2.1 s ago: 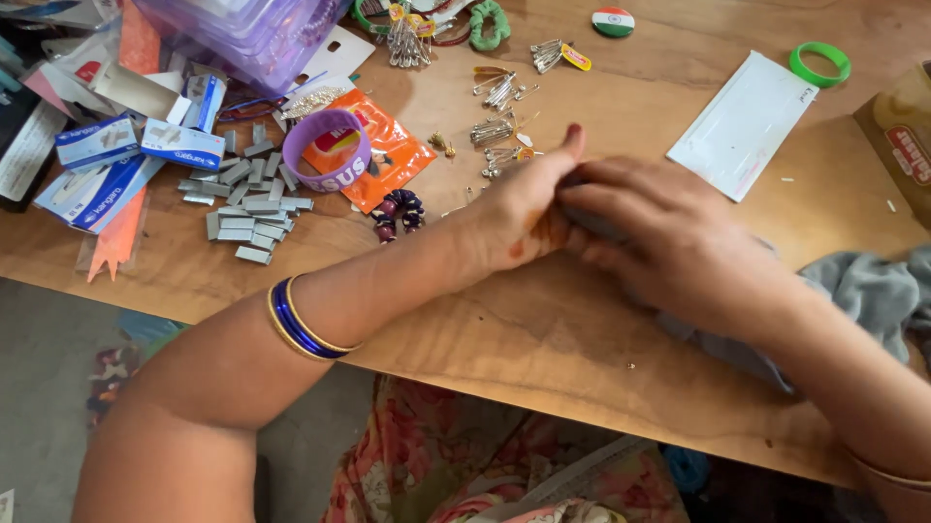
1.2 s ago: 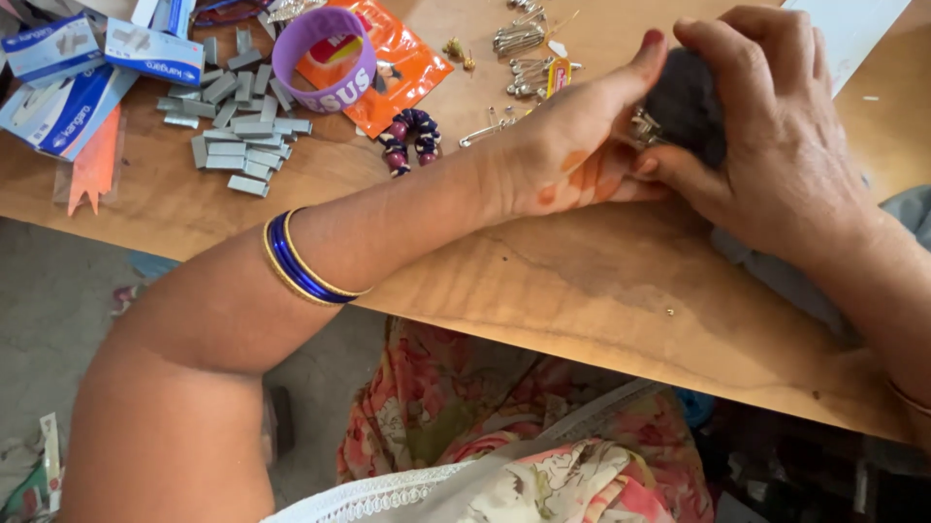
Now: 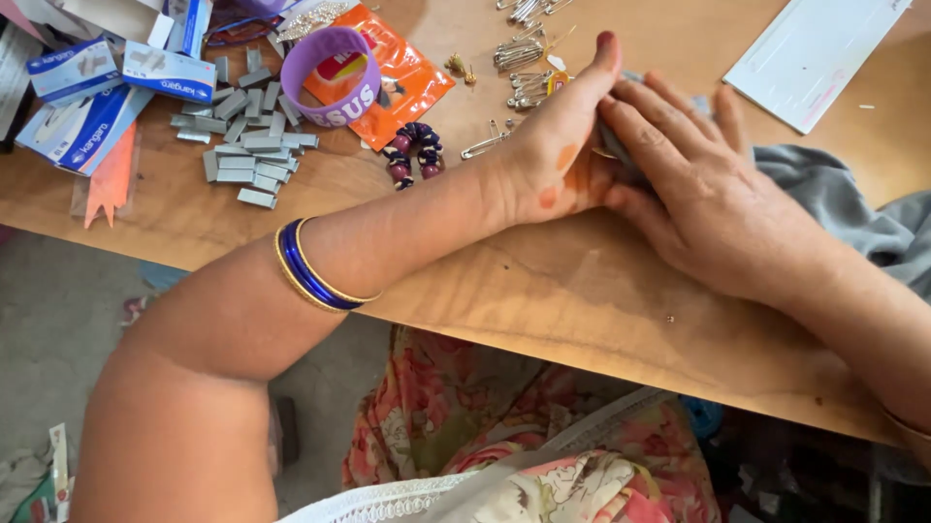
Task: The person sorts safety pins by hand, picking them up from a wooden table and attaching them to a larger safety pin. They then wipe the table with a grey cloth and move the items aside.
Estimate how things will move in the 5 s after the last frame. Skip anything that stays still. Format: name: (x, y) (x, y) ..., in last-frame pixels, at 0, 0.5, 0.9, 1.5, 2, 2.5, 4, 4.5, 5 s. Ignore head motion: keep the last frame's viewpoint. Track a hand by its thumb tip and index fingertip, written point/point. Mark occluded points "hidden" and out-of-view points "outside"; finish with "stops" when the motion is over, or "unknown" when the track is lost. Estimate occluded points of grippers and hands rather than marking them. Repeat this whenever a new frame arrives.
grey cloth: (815, 196) (777, 259) (783, 267) (798, 253) (792, 229) (848, 206) (819, 205) stops
bunch of safety pins with yellow tag: (653, 136) (667, 118) (647, 140) (654, 119) (644, 98) (655, 132) (488, 200) stops
large safety pin with yellow tag and attached pins: (534, 90) (534, 90) (534, 90) (534, 90) (534, 90) (534, 90) (534, 90) (518, 121) (555, 137)
left hand: (600, 46)/(658, 101) (635, 54)/(673, 133) (633, 63)/(672, 128) (662, 127)/(666, 118) (642, 107)/(641, 132) (642, 133)/(659, 133) outside outside outside
right hand: (619, 197)/(612, 101) (690, 126)/(693, 103) (683, 145)/(659, 110) (678, 108)/(695, 94) (711, 110)/(736, 86) (664, 137)/(651, 95) (631, 153)/(619, 127) (559, 147)/(529, 114) (613, 160)/(590, 141)

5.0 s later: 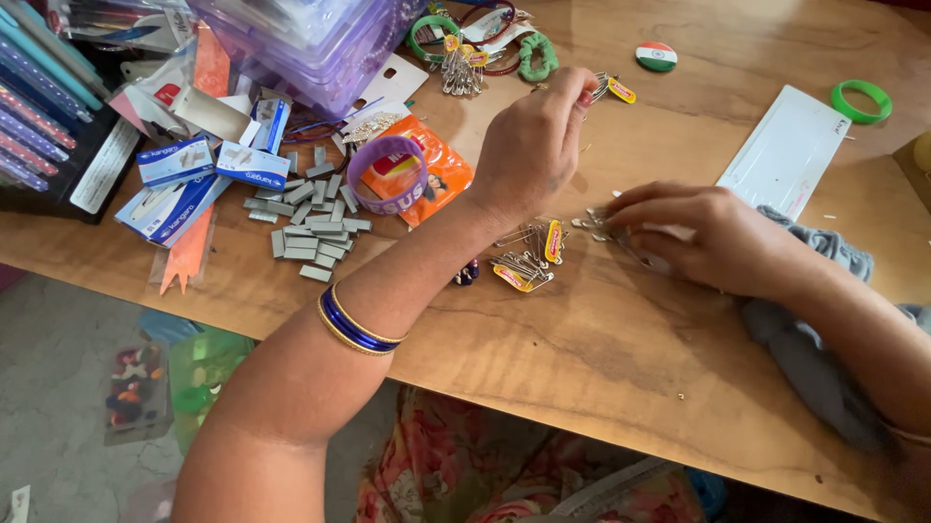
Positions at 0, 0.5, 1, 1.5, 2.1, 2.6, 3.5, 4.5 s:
large safety pin with yellow tag and attached pins: (599, 224) (631, 226) (664, 224) (680, 213) (668, 187) (651, 174) (617, 127) (643, 178)
silver safety pin: hidden hidden hidden hidden (684, 228) (670, 230) hidden (690, 172)
left hand: (586, 95)/(588, 87) (625, 167)/(644, 147) (639, 214)/(659, 195) (650, 244)/(680, 198) (644, 177)/(633, 181) (628, 165)/(624, 170) (599, 111)/(593, 118) (626, 165)/(631, 167)
right hand: (638, 237)/(616, 218) (666, 237)/(648, 217) (675, 237)/(668, 215) (683, 212)/(674, 203) (708, 190)/(711, 188) (696, 232)/(678, 218) (677, 242)/(642, 225) (710, 198)/(693, 175)

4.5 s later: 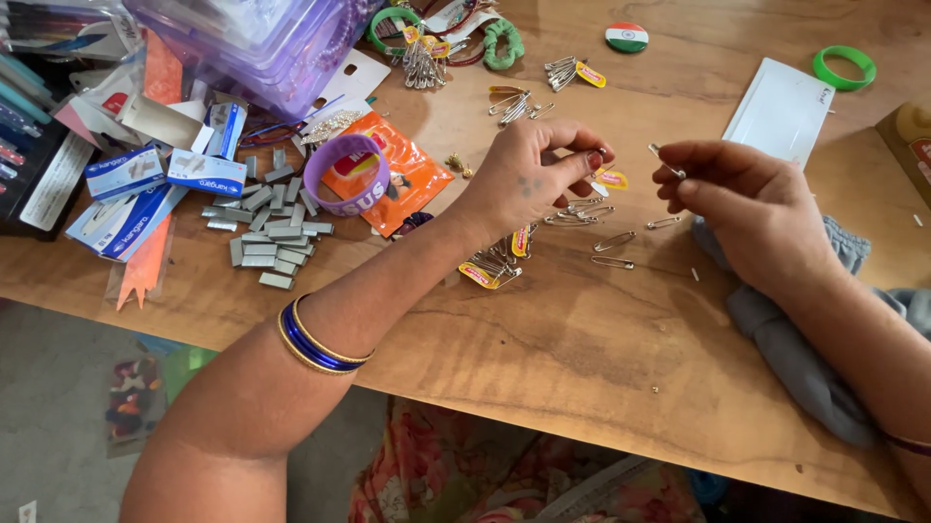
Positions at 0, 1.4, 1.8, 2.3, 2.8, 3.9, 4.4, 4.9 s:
large safety pin with yellow tag and attached pins: (607, 173) (619, 200) (606, 183) (608, 187) (612, 205) (590, 155) (591, 158) (594, 170)
silver safety pin: (666, 161) (630, 221) hidden hidden hidden hidden hidden hidden
silver safety pin: (614, 241) (614, 241) (605, 239) (658, 186) (643, 190) hidden hidden hidden
left hand: (599, 157)/(605, 159) (614, 184)/(620, 189) (605, 163)/(612, 168) (604, 163)/(610, 170) (615, 184)/(618, 194) (593, 130)/(593, 136) (595, 134)/(592, 141) (599, 144)/(597, 149)
right hand: (687, 187)/(669, 164) (638, 209)/(624, 209) (626, 238)/(616, 220) (658, 201)/(649, 177) (672, 185)/(674, 185) (635, 236)/(592, 218) (623, 243)/(608, 227) (677, 187)/(657, 177)

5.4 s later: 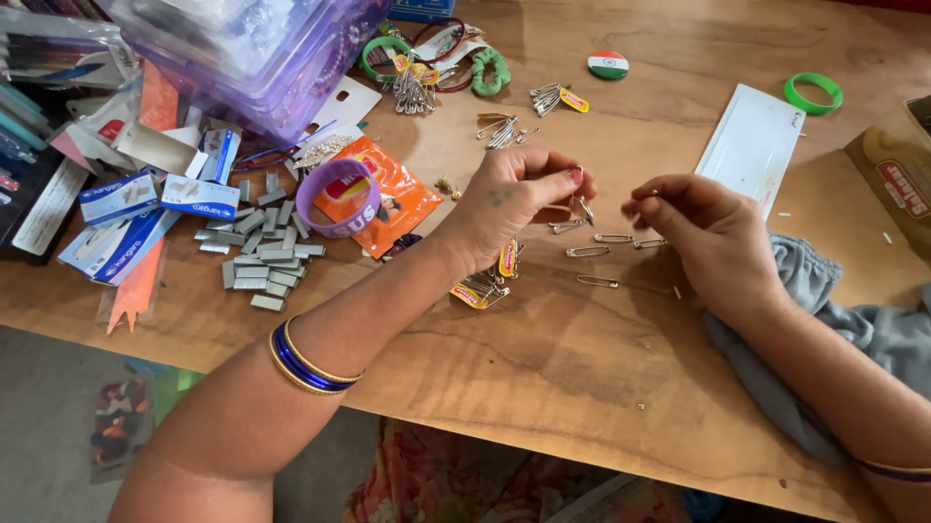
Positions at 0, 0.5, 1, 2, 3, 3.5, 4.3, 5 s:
large safety pin with yellow tag and attached pins: (577, 200) (574, 211) (559, 191) (566, 209) (594, 222) (596, 224) (586, 215) (586, 226)
silver safety pin: (614, 238) (614, 238) (614, 238) hidden hidden hidden (611, 235) (635, 206)
left hand: (575, 175)/(585, 182) (577, 176)/(587, 183) (558, 151)/(573, 158) (579, 177)/(588, 182) (599, 199)/(604, 197) (604, 199)/(614, 198) (596, 182)/(604, 189) (596, 196)/(604, 197)
right hand: (649, 205)/(637, 199) (637, 217)/(628, 203) (637, 265)/(629, 256) (639, 223)/(623, 200) (623, 224)/(610, 219) (624, 229)/(615, 219) (629, 242)/(625, 229) (656, 203)/(645, 185)

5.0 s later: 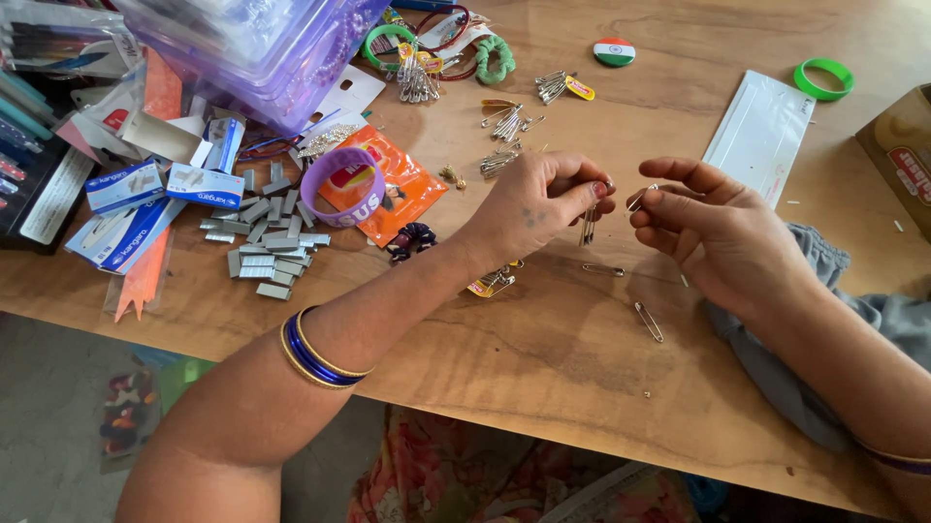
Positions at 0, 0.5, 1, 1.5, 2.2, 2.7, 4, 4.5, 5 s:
large safety pin with yellow tag and attached pins: (591, 218) (593, 218) (596, 218) (592, 200) (563, 165) (571, 175) (593, 210) stops
silver safety pin: (647, 321) (647, 321) (647, 321) (647, 321) (647, 321) (652, 323) (624, 220) (642, 203) (621, 204)
silver safety pin: (640, 198) (626, 199) (618, 205) hidden hidden hidden hidden hidden hidden
left hand: (600, 188)/(608, 188) (600, 189)/(615, 184) (606, 193)/(616, 191) (599, 172)/(608, 178) (560, 131)/(574, 134) (576, 142)/(587, 145) (604, 187)/(610, 186) stops
right hand: (661, 194)/(650, 176) (654, 192)/(647, 186) (647, 199)/(638, 194) (628, 242)/(626, 228) (696, 200)/(686, 188) (665, 331)/(636, 323) (630, 213)/(622, 225) (657, 196)/(634, 180) (644, 206)/(637, 187)

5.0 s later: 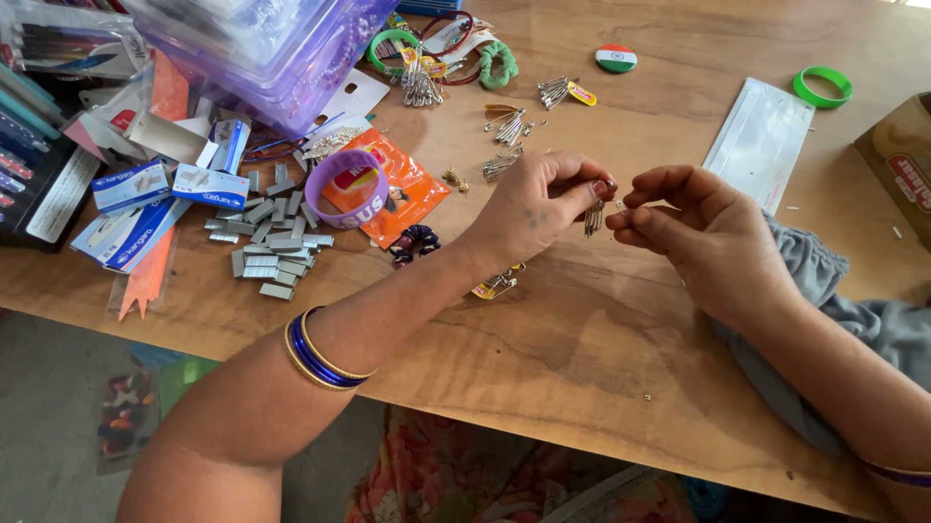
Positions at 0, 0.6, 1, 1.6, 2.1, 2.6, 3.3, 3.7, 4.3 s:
large safety pin with yellow tag and attached pins: (595, 214) (595, 218) (597, 214) (577, 180) (589, 201) (581, 191) (588, 203) (593, 220) (598, 218)
silver safety pin: (657, 236) (657, 236) (657, 236) (650, 222) (636, 212) hidden hidden hidden hidden
silver safety pin: (573, 218) (573, 218) (573, 218) (573, 218) (573, 218) (617, 255) (628, 236) (632, 205) (625, 208)
silver safety pin: hidden hidden hidden (572, 222) (590, 233) (607, 245) stops
left hand: (603, 187)/(612, 185) (603, 191)/(612, 189) (602, 187)/(613, 189) (578, 147)/(587, 148) (593, 172)/(601, 175) (588, 159)/(595, 163) (595, 170)/(604, 170) (602, 193)/(608, 193) (606, 195)/(612, 194)
right hand: (645, 210)/(639, 192) (635, 211)/(630, 197) (666, 203)/(663, 191) (659, 216)/(637, 209) (650, 212)/(644, 213) (645, 228)/(628, 220) (633, 240)/(627, 225) (658, 197)/(645, 198) (637, 216)/(633, 215)

